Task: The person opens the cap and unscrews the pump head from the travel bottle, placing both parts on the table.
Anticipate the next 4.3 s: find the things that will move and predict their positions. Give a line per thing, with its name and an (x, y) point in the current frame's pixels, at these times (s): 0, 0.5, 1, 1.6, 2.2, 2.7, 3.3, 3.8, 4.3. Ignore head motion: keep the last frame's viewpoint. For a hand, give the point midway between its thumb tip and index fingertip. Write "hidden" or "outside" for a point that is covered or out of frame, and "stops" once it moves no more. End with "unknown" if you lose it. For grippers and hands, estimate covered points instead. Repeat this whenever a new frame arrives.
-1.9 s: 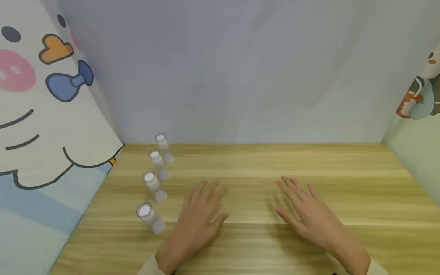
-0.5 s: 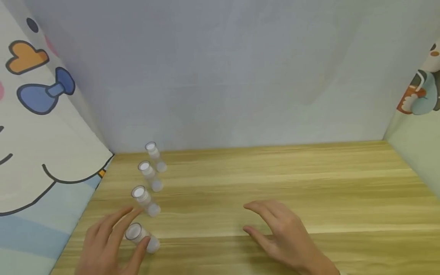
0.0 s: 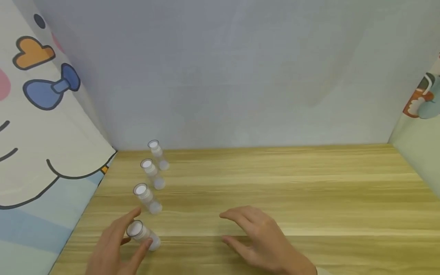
clear travel bottle: (148, 239) (149, 240) (155, 239) (176, 226) (210, 225) (229, 221) (238, 221) (242, 224) (246, 227)
clear plastic cap: (136, 230) (136, 231) (142, 232) (161, 224) (188, 225) (205, 222) (223, 220) (225, 225) (227, 227)
white pump head: (139, 231) (139, 233) (145, 233) (165, 224) (194, 224) (211, 221) (225, 220) (227, 225) (230, 227)
left hand: (149, 220) (150, 222) (154, 224) (172, 218) (196, 220) (211, 217) (225, 216) (229, 219) (230, 223)
right hand: (218, 223) (207, 229) (204, 231) (207, 224) (211, 223) (222, 217) (228, 216) (231, 220) (236, 224)

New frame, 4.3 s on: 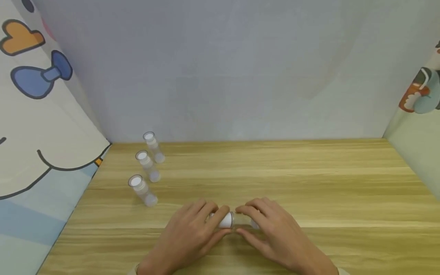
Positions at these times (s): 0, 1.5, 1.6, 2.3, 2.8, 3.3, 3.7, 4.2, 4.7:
clear travel bottle: (243, 220) (254, 227) (254, 226) (260, 227) (260, 228) stops
clear plastic cap: (223, 220) (215, 225) (214, 222) (210, 210) (208, 204) hidden hidden hidden hidden
white pump head: (226, 220) (234, 226) stops
left hand: (227, 216) (220, 217) (219, 215) (213, 204) (210, 200) (207, 200) stops
right hand: (232, 217) (244, 222) (245, 221) (248, 221) (248, 222) stops

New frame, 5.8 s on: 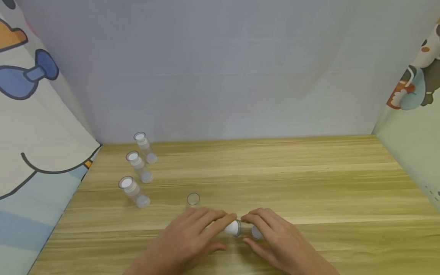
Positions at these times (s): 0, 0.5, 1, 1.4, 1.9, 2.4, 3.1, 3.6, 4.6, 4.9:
clear travel bottle: (248, 229) (247, 231) (245, 234) (246, 243) (246, 245) (245, 240) (256, 236) (254, 237) (252, 241) (252, 240)
white pump head: (232, 228) (230, 229) (229, 233) (229, 243) (228, 245) (223, 230) (235, 230) (234, 231) (235, 237) (234, 236)
left hand: (229, 227) (227, 228) (229, 227) (231, 237) (233, 237) (229, 224) (239, 254) (232, 229) (234, 246) (231, 247)
right hand: (237, 223) (236, 225) (234, 226) (232, 237) (232, 238) (231, 231) (240, 228) (240, 230) (242, 235) (241, 234)

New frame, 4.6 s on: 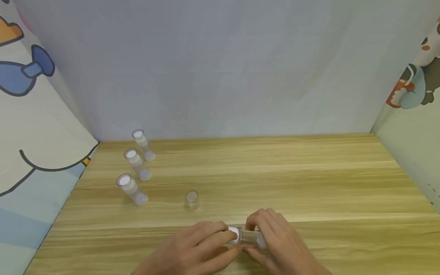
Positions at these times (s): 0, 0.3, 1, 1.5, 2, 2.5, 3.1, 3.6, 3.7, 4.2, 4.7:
clear travel bottle: (250, 238) (250, 237) (249, 239) (249, 240) (249, 240) (249, 240) (252, 239) (254, 241) (254, 241) stops
white pump head: (232, 234) (232, 233) (230, 236) (229, 238) (229, 236) (228, 235) (227, 230) (224, 221) (223, 218) (225, 205) (231, 200)
left hand: (231, 242) (229, 244) (229, 232) (228, 231) (233, 235) (229, 238) (225, 230) (224, 220) (224, 217) (229, 205) (231, 200)

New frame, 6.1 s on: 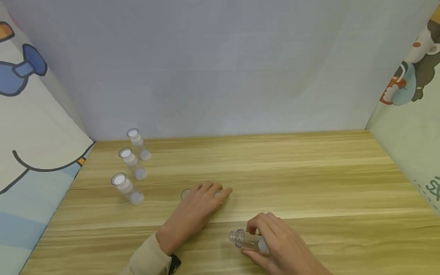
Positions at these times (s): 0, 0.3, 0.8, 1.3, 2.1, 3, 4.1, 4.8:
clear travel bottle: (250, 241) (249, 241) (246, 238) (243, 227) (238, 213) (233, 195) stops
left hand: (220, 192) (219, 192) (214, 192) (200, 194) (161, 187) (131, 180) stops
right hand: (239, 235) (239, 235) (238, 233) (236, 223) (236, 209) (233, 194) (233, 191) (234, 189)

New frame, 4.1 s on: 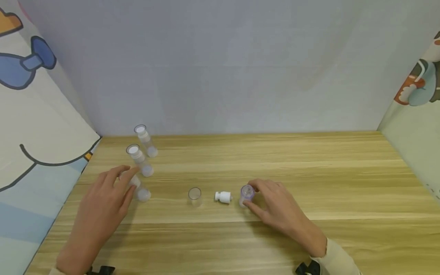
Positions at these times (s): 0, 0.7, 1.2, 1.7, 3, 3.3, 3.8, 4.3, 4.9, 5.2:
capped clear travel bottle: (137, 187) (136, 186) (137, 185) (143, 185) (179, 202) (185, 206) (194, 214) (211, 222) (222, 227) (224, 230)
left hand: (139, 177) (140, 179) (141, 178) (141, 181) (170, 199) (176, 201) (184, 206) (200, 217) (207, 222) (208, 224)
right hand: (241, 191) (242, 189) (244, 187) (244, 186) (239, 197) (234, 203) (222, 211) (220, 214) (219, 219) (220, 220)

